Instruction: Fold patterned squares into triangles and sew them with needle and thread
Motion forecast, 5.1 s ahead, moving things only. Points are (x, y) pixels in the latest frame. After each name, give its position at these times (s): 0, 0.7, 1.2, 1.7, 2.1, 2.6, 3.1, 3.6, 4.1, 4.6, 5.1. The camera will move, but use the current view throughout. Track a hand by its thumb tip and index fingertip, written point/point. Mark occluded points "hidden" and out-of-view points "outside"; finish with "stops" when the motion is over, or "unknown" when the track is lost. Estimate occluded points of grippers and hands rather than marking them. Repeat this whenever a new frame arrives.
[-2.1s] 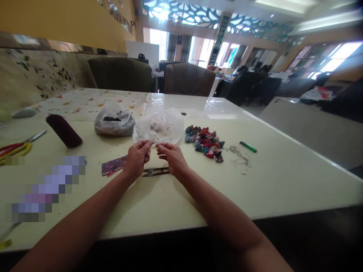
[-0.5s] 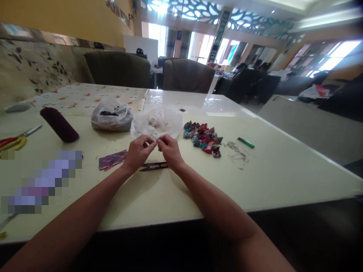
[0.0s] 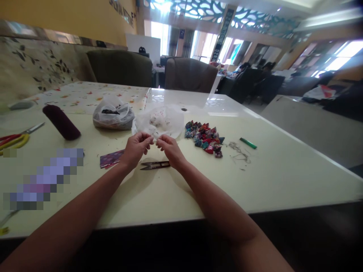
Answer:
left hand: (155, 138)/(151, 140) (154, 137)/(152, 140) (153, 136)/(152, 137) (158, 141)/(155, 141) (159, 141)/(155, 143) stops

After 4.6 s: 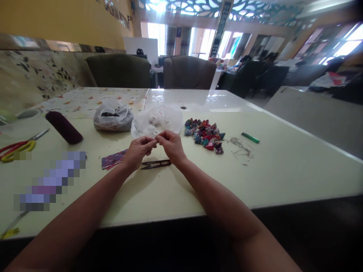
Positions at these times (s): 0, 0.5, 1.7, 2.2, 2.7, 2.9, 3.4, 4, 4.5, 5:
left hand: (159, 141)/(155, 144) (158, 141)/(156, 142) (158, 140)/(155, 141) (159, 141)/(155, 142) (159, 141)/(156, 143) (159, 140)/(155, 143) (154, 137)/(152, 136) stops

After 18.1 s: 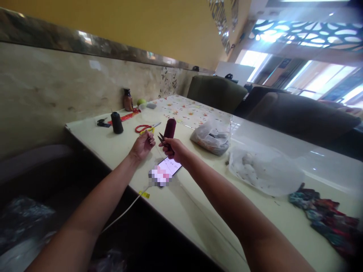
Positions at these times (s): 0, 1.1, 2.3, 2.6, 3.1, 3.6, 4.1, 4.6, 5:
thread snips: (164, 142) (258, 201) (317, 231) stops
length of thin thread: (155, 147) (198, 209) (238, 220) (235, 220) (231, 218) (235, 219) stops
left hand: (150, 129)/(149, 136) (158, 128)/(157, 133) (251, 186)/(245, 191) (253, 192)/(248, 193) (257, 200)/(250, 198) (261, 202)/(249, 198) (261, 199)/(251, 196) (263, 213)/(254, 211) (265, 214)/(257, 213)
right hand: (164, 139)/(162, 144) (259, 203)/(259, 203) (295, 204)/(293, 207) (291, 203)/(293, 207) (265, 201)/(259, 196) (273, 205)/(270, 207) (272, 204)/(277, 209) (274, 200)/(280, 206) (275, 201)/(279, 207)

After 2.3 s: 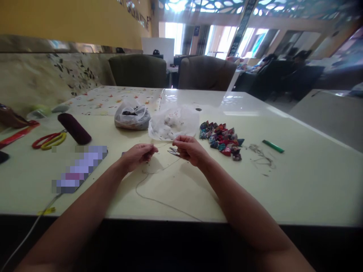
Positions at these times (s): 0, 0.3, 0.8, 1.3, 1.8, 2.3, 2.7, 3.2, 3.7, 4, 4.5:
left hand: (155, 144)/(156, 151) (157, 149)/(157, 151) (159, 153)/(158, 154) (161, 153)/(159, 155) (160, 151)/(157, 152) (163, 160)/(161, 163) (166, 160)/(164, 163) (164, 152)/(164, 152) (163, 153)/(161, 156) (163, 153)/(161, 156) (160, 148)/(161, 147)
right hand: (172, 142)/(178, 144) (174, 142)/(179, 144) (166, 150)/(165, 149) (166, 150)/(169, 152) (167, 150)/(172, 151) (169, 146)/(175, 148) (169, 147)/(173, 149) (164, 151)/(169, 154) (162, 153)/(165, 156) (163, 156)/(167, 158) (165, 151)/(170, 152)

